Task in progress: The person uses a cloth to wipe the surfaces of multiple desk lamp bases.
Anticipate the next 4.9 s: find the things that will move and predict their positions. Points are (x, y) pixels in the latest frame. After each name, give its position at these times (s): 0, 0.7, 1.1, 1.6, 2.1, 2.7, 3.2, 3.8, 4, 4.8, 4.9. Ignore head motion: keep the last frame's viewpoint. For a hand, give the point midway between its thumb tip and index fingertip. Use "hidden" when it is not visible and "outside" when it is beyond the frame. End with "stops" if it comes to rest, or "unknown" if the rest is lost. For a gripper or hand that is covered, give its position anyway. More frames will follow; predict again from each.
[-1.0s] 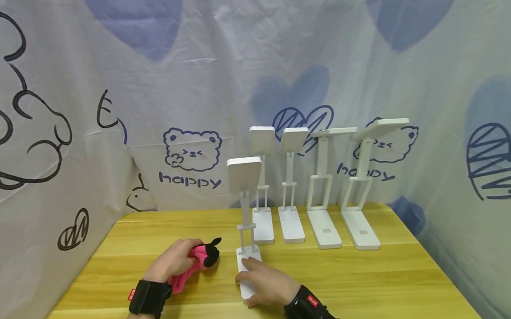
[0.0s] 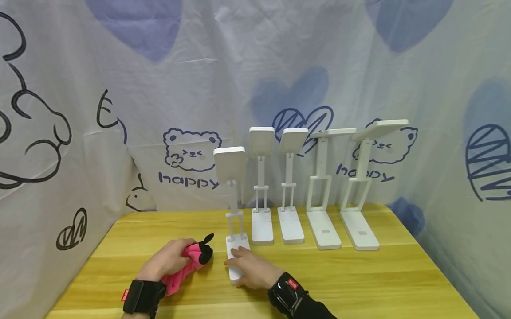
pink and black cloth: (192, 260) (192, 262) (193, 266) (195, 269) (202, 268) (214, 270) (221, 270) stops
white folding desk lamp: (234, 214) (228, 200) (227, 196) (227, 191) stops
left hand: (195, 251) (197, 253) (198, 258) (200, 260) (208, 261) (217, 260) (226, 264) stops
right hand: (229, 269) (224, 246) (228, 241) (227, 236) (228, 232) (229, 231) (247, 203) (261, 187) (262, 185) (260, 188) (260, 189)

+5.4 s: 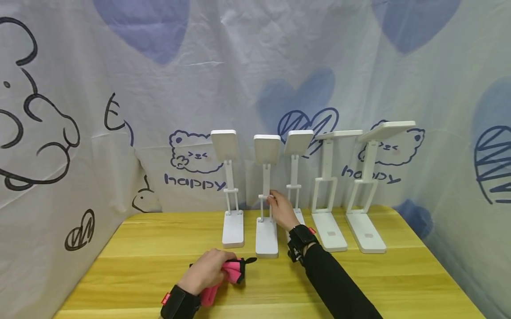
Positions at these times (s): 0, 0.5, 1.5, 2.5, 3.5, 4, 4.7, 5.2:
pink and black cloth: (227, 271) (227, 271) (228, 270) (230, 269) (255, 264) (264, 267) (277, 271) (275, 281)
white folding desk lamp: (266, 197) (268, 201) (272, 213) (273, 219) (274, 222) stops
left hand: (230, 264) (231, 265) (232, 265) (231, 262) (257, 252) (267, 256) (282, 256) (280, 270)
right hand: (265, 193) (267, 200) (272, 210) (273, 216) (273, 219) stops

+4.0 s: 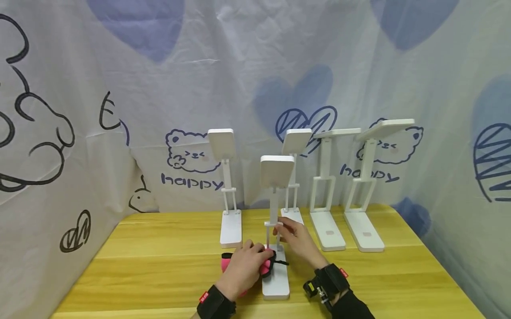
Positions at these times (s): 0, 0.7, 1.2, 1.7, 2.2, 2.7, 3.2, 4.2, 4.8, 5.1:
pink and black cloth: (262, 267) (275, 271) (273, 281) (265, 287) (255, 276) (255, 267) (257, 265) (269, 268) (273, 274) (275, 281)
left hand: (265, 256) (280, 256) (279, 271) (268, 281) (256, 269) (258, 260) (261, 252) (273, 254) (280, 262) (281, 271)

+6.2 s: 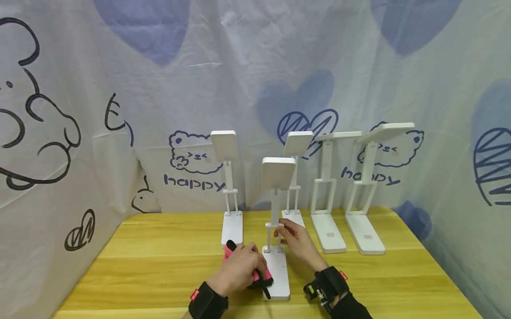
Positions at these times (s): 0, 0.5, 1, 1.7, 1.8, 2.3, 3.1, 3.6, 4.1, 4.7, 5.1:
pink and black cloth: (255, 276) (256, 270) (261, 266) (273, 270) (275, 271) (274, 277) (264, 284) (256, 277) (258, 270) (269, 268) (274, 271)
left hand: (258, 271) (261, 263) (266, 258) (276, 255) (278, 255) (278, 264) (267, 280) (259, 272) (263, 263) (271, 256) (278, 257)

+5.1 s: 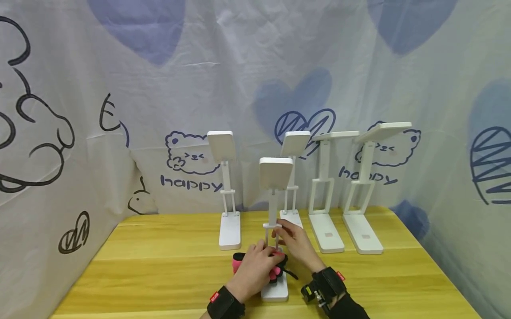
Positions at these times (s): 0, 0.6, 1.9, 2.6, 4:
pink and black cloth: (271, 272) (272, 280) (255, 278) (257, 270) (272, 273)
left hand: (276, 257) (277, 270) (258, 274) (262, 261) (276, 257)

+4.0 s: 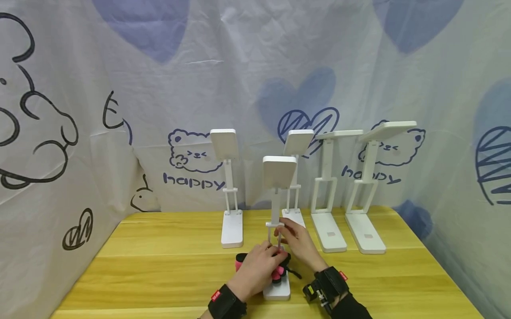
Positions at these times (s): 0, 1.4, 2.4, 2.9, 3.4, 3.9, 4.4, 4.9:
pink and black cloth: (274, 272) (259, 275) (249, 272) (240, 273) (238, 274) stops
left hand: (278, 256) (262, 270) (256, 260) (245, 260) (243, 264) stops
right hand: (273, 220) (274, 222) (275, 219) (275, 248) (262, 272) (263, 276) (262, 274) (262, 265)

